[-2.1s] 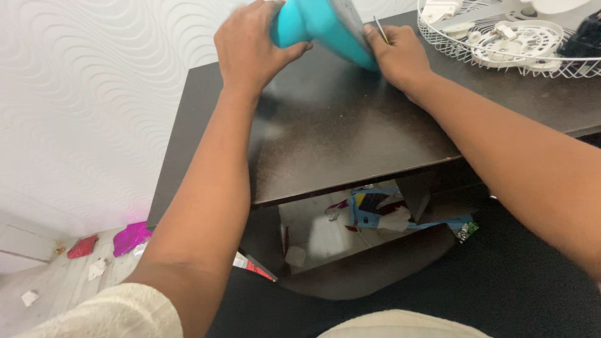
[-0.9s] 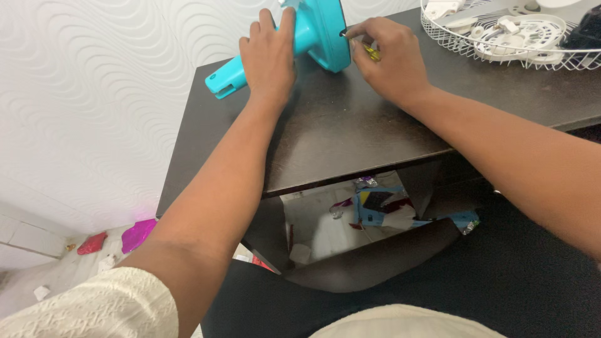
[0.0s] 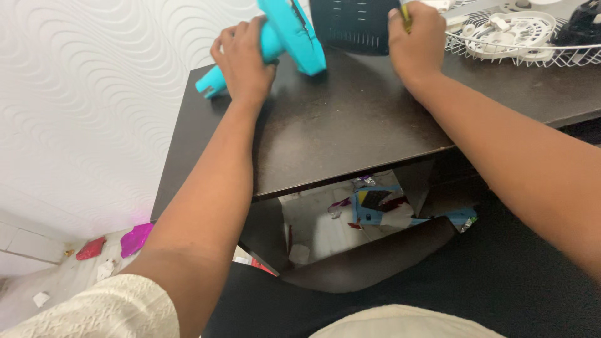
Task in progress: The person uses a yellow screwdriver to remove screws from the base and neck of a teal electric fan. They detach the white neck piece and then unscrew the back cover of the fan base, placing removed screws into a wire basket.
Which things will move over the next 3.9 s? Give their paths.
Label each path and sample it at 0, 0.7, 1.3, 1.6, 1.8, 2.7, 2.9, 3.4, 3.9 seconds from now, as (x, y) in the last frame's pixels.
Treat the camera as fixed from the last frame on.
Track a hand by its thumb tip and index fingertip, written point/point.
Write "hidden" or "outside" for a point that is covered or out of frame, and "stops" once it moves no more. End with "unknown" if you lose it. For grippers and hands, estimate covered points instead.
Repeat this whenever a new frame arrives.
teal fan base: (284, 36) (257, 28) (307, 37) (326, 32) (325, 35) (318, 36) (318, 35) (310, 34) (309, 32)
black vented base cover: (352, 23) (347, 83) stops
yellow screwdriver: (405, 13) (388, 24) (383, 29) (394, 26) (387, 31) (354, 48) (355, 50) (330, 47) (335, 40)
left hand: (270, 67)/(261, 21) (225, 20)/(223, 22) (253, 29)/(235, 15) (267, 20)/(288, 27) (322, 47)/(290, 21) (310, 50)/(304, 37) (311, 50)/(303, 38) stops
right hand: (394, 11)/(404, 29) (370, 23)/(381, 46) (368, 44)/(368, 51) (372, 40)/(372, 46) (363, 43)/(367, 49) (344, 51)/(346, 45) (344, 55)/(346, 49) (331, 41)/(347, 50) (348, 42)/(333, 34)

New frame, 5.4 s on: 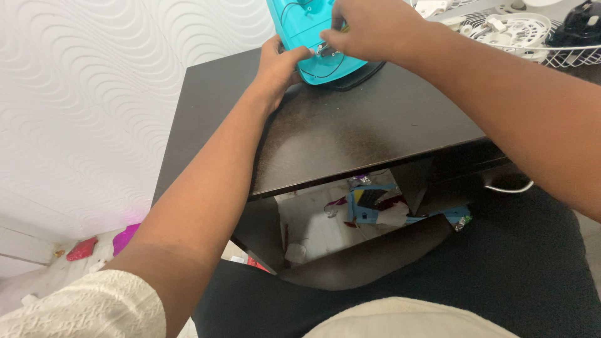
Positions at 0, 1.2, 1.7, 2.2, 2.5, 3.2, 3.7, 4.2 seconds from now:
teal fan base: (310, 30) (309, 31) (311, 30) (314, 29) (311, 28) (322, 31) (319, 28) (331, 30)
yellow screwdriver: (336, 36) (340, 34) (336, 39) (336, 42) (348, 35) (352, 38) (332, 40) (398, 20)
left hand: (311, 51)/(300, 36) (315, 54)/(303, 35) (315, 53)/(304, 35) (316, 53)/(304, 35) (316, 53)/(305, 34) (316, 53)/(305, 36) (316, 51)/(308, 36) (312, 45)/(268, 1)
right hand: (332, 43)/(343, 30) (330, 50)/(333, 28) (336, 40)/(348, 25) (341, 37)/(351, 29) (341, 50)/(339, 31) (349, 50)/(356, 39) (323, 55)/(327, 50) (383, 37)/(378, 27)

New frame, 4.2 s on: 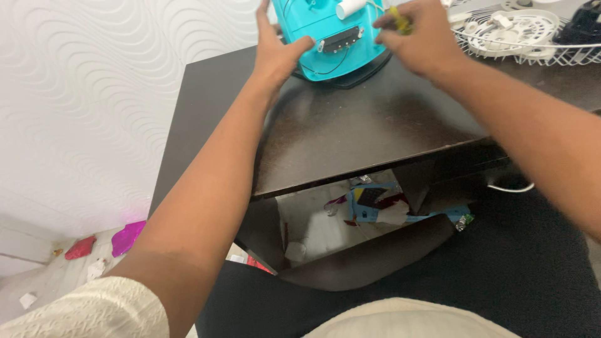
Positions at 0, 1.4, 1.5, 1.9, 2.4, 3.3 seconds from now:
teal fan base: (331, 28) (332, 10) (332, 11) (333, 12) (342, 20) (345, 46)
yellow screwdriver: (398, 19) (462, 16) (461, 19) (463, 22) (440, 28) (386, 43)
left hand: (311, 43)/outside (345, 57)/(351, 38) (346, 58)/(351, 38) (346, 57)/(352, 38) (341, 60)/(341, 23) (342, 56)/(339, 33)
right hand: (383, 36)/(378, 26) (463, 31)/(472, 13) (462, 32)/(470, 17) (470, 34)/(481, 18) unknown

